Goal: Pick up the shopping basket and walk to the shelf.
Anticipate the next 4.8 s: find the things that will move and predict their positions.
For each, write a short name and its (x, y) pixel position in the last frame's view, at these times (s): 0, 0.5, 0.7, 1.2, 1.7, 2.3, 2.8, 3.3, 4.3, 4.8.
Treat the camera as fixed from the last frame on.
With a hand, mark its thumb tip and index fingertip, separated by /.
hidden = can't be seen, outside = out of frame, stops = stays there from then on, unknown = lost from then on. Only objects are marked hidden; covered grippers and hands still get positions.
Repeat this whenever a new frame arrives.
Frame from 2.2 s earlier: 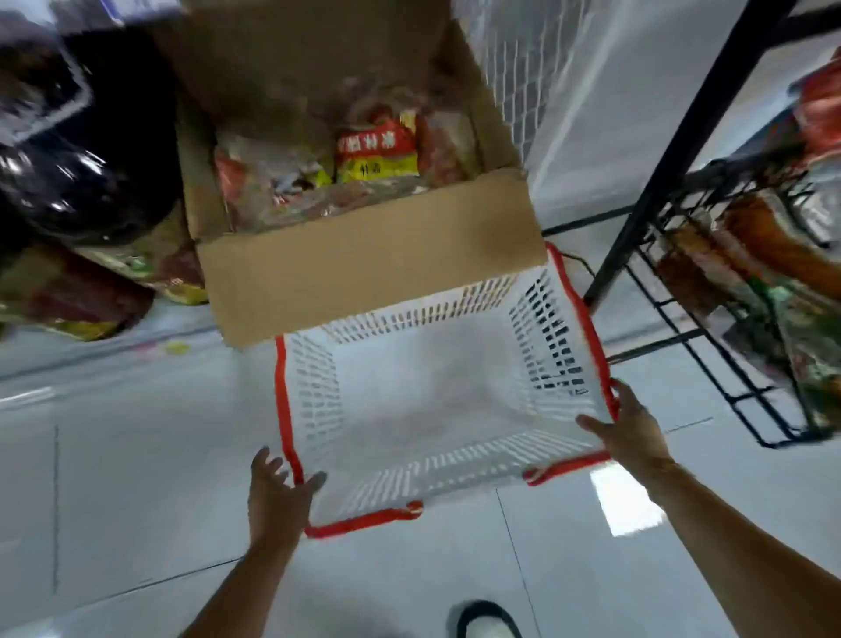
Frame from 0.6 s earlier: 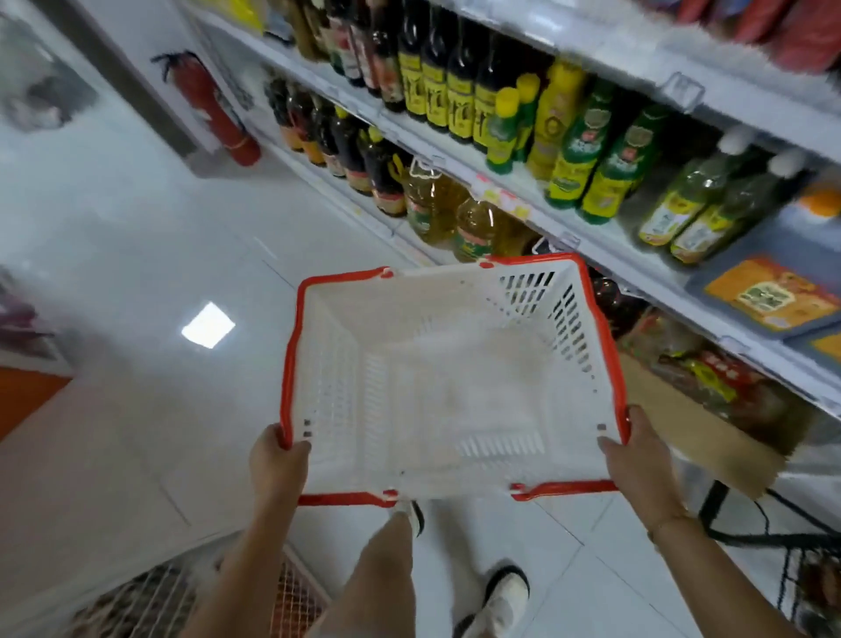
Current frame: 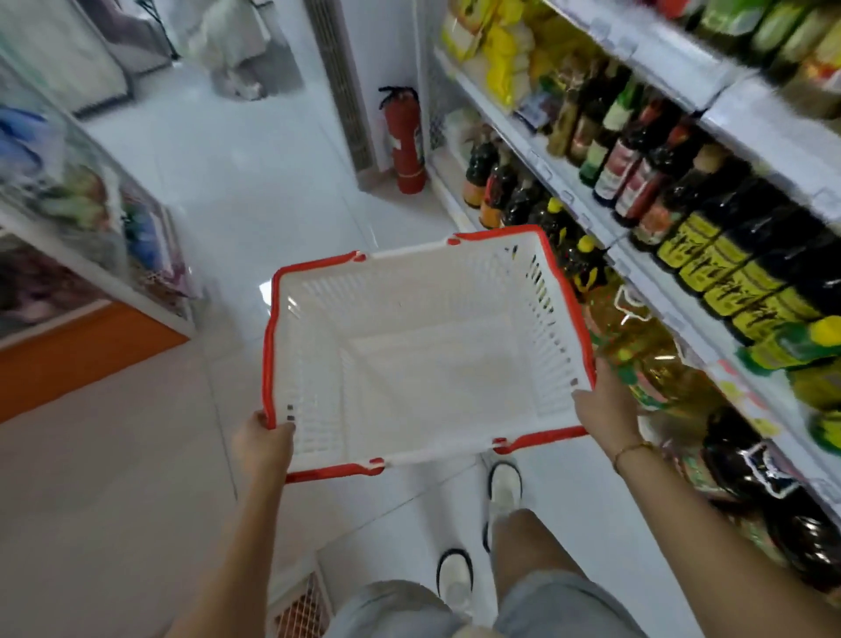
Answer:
white shopping basket with red handles: (427, 353) (322, 198) (276, 160) (196, 83) (163, 34) outside outside outside outside outside
left hand: (285, 430)/(281, 419) (220, 284)/(216, 281) (187, 246)/(184, 247) (111, 150)/(109, 152) (94, 90)/(91, 93) (53, 37)/(49, 32) (15, 15)/outside outside outside outside
right hand: (576, 390)/(577, 362) (437, 185)/(436, 177) (384, 143)/(385, 138) (286, 72)/(288, 68) (241, 26)/(244, 25) outside outside outside outside outside

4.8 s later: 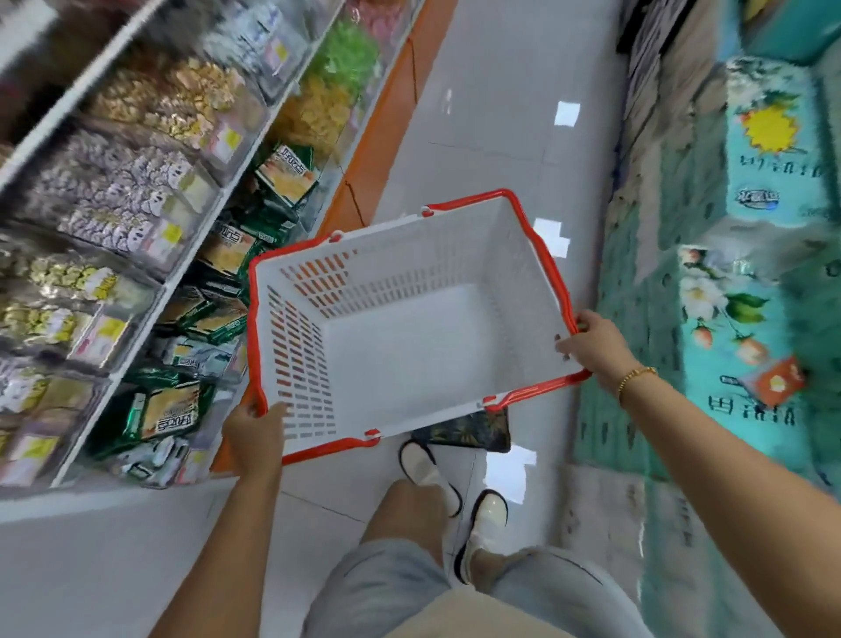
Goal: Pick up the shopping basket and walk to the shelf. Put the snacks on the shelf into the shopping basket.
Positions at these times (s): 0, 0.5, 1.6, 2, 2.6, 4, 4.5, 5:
white shopping basket with red handles: (414, 329) (360, 296) (365, 327) (367, 352) (357, 363) (340, 341) stops
green and yellow biscuit pack: (229, 250) (229, 250) (229, 250) (229, 250) (229, 250) (229, 250) (232, 250) (239, 236)
green and yellow biscuit pack: hidden hidden (263, 228) (263, 228) (263, 228) (263, 228) (257, 227) (263, 206)
left hand: (285, 407)/(277, 388) (255, 383)/(246, 380) (326, 381)/(326, 381) (338, 400)/(334, 406) (346, 408)/(323, 415) (260, 308)/(256, 304) (235, 241)/(228, 246) (242, 241)/(239, 248)
right hand: (561, 350)/(560, 335) (460, 242)/(456, 237) (405, 242)/(400, 240) (397, 282)/(394, 280) (389, 293)/(380, 284) (292, 250)/(283, 242) (268, 254)/(254, 217) (263, 216)/(280, 210)

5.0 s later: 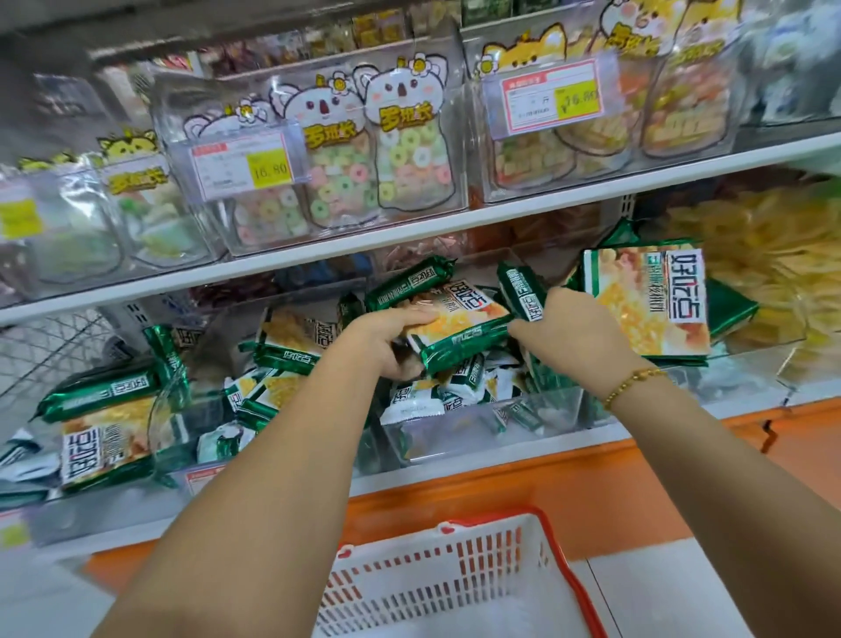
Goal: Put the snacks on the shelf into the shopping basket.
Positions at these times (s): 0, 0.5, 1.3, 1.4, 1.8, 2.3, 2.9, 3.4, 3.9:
green and yellow biscuit pack: (456, 322) (375, 463) outside outside outside hidden hidden hidden hidden
green and yellow biscuit pack: (526, 296) (539, 320) outside outside outside outside outside outside outside
left hand: (444, 328)/(433, 336) (338, 482)/(359, 460) outside outside outside outside/(226, 628) outside/(232, 634) (84, 431)/(61, 413) (122, 436)/(103, 442)
right hand: (513, 316)/(553, 329) (583, 302)/(574, 305) (364, 637)/outside (366, 620)/(359, 625) outside/(386, 634) outside/(365, 637) outside (222, 446)/(249, 410) (283, 434)/(281, 383)

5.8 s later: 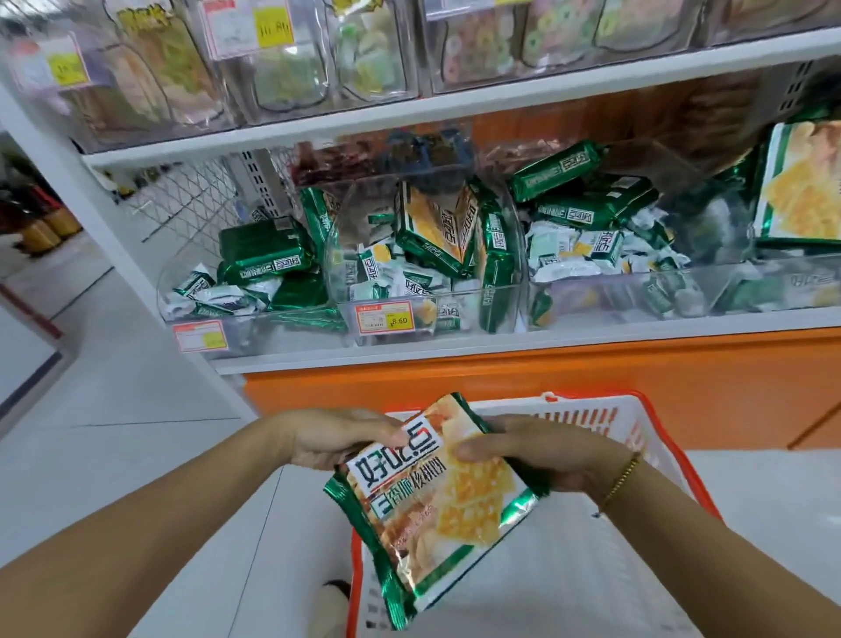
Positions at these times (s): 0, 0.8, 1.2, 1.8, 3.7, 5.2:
green and yellow biscuit pack: (394, 487) (449, 516) (440, 517) hidden hidden hidden
green and yellow biscuit pack: (436, 506) (462, 497) (444, 495) (454, 499) (454, 499) hidden
green and yellow biscuit pack: (267, 250) (267, 250) (267, 250) (264, 244) (432, 483) (437, 481)
green and yellow biscuit pack: (434, 230) (434, 230) (434, 230) (425, 231) (423, 415) (436, 461)
left hand: (420, 435)/(415, 447) (386, 483)/(376, 453) (391, 483)/(392, 437) (274, 272)/(261, 226) (385, 404)/(391, 418) (400, 403)/(407, 399)
right hand: (452, 453)/(440, 449) (468, 466)/(469, 467) (443, 450)/(458, 454) (412, 235)/(427, 205) (522, 331)/(490, 284) (450, 413)/(460, 420)

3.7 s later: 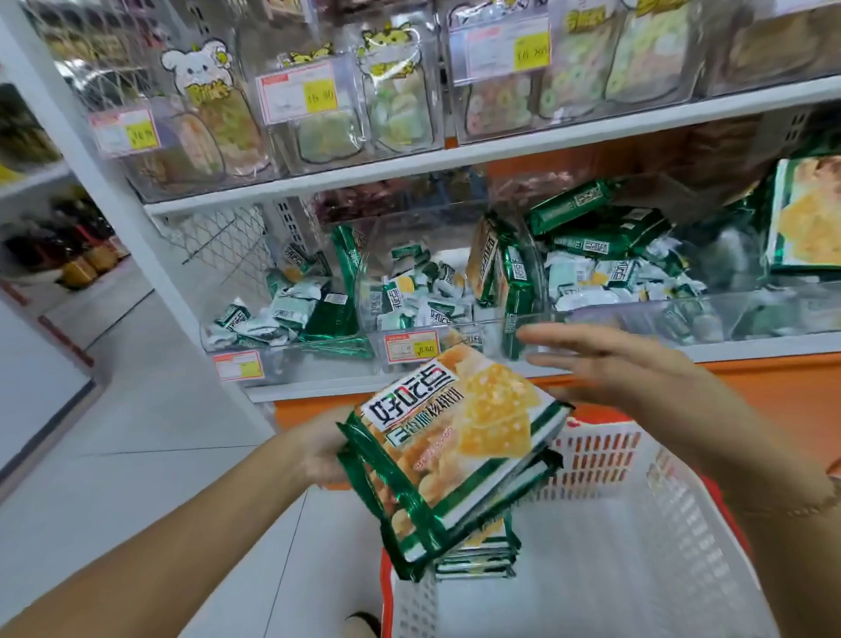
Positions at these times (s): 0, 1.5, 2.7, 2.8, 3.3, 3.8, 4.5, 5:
green and yellow biscuit pack: (449, 441) (460, 487) stops
green and yellow biscuit pack: (484, 259) (484, 259) (483, 263) (483, 261) (483, 264) (465, 261) (371, 270) (492, 430)
green and yellow biscuit pack: (514, 289) (514, 289) (508, 265) (508, 265) (508, 266) (497, 260) (522, 238) (512, 358)
left hand: (417, 429)/(424, 443) (427, 428)/(434, 425) (484, 252)/(491, 230) (484, 252)/(493, 236) (483, 236)/(510, 206) (455, 252)/(459, 238) (358, 248)/(344, 250) (456, 368)/(465, 389)
right hand: (552, 360)/(521, 317) (476, 438)/(486, 445) (493, 288)/(518, 278) (493, 290)/(517, 276) (502, 297)/(520, 282) (492, 284)/(503, 284) (535, 193)/(558, 188) (525, 300)/(532, 299)

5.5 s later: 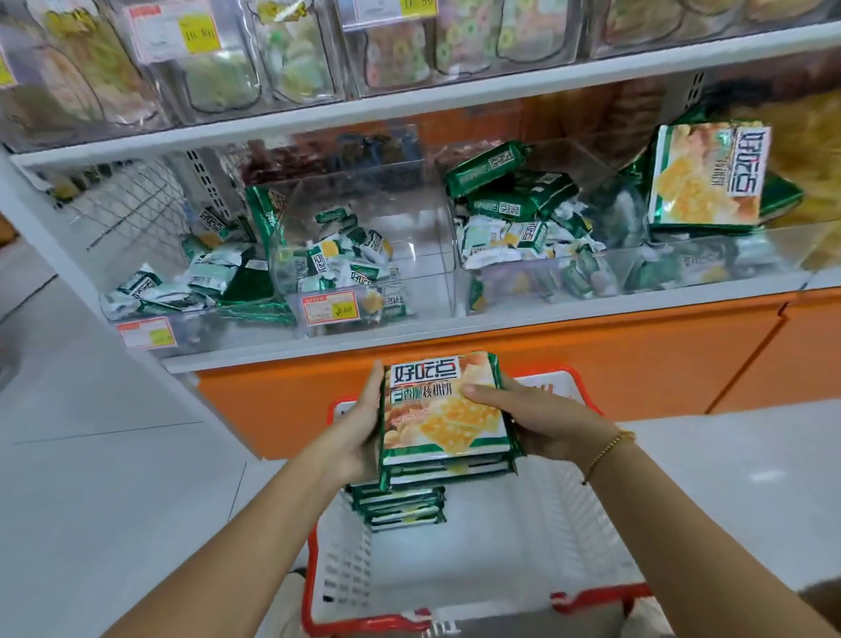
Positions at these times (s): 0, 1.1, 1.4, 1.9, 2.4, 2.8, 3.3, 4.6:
green and yellow biscuit pack: (447, 467) (493, 507) (482, 511) hidden hidden hidden hidden hidden
green and yellow biscuit pack: (444, 410) (487, 464) (478, 470) (513, 413) stops
green and yellow biscuit pack: (485, 168) (485, 168) (485, 168) (485, 168) (487, 168) (503, 171) (506, 217) (485, 450)
green and yellow biscuit pack: (710, 176) (710, 176) (710, 176) (710, 176) (702, 180) (706, 174) (723, 205) (505, 467)
left hand: (393, 367)/(433, 411) (394, 461)/(397, 429) (391, 467)/(397, 433) (492, 282)/(487, 302) (497, 156)/(499, 178) (474, 166)/(486, 170) (483, 225)/(461, 218) (444, 447)/(474, 427)
right hand: (454, 390)/(456, 380) (488, 461)/(492, 467) (481, 468)/(486, 472) (541, 291)/(556, 325) (708, 194)/(738, 206) (734, 172)/(739, 183) (829, 178)/(742, 201) (503, 418)/(505, 419)

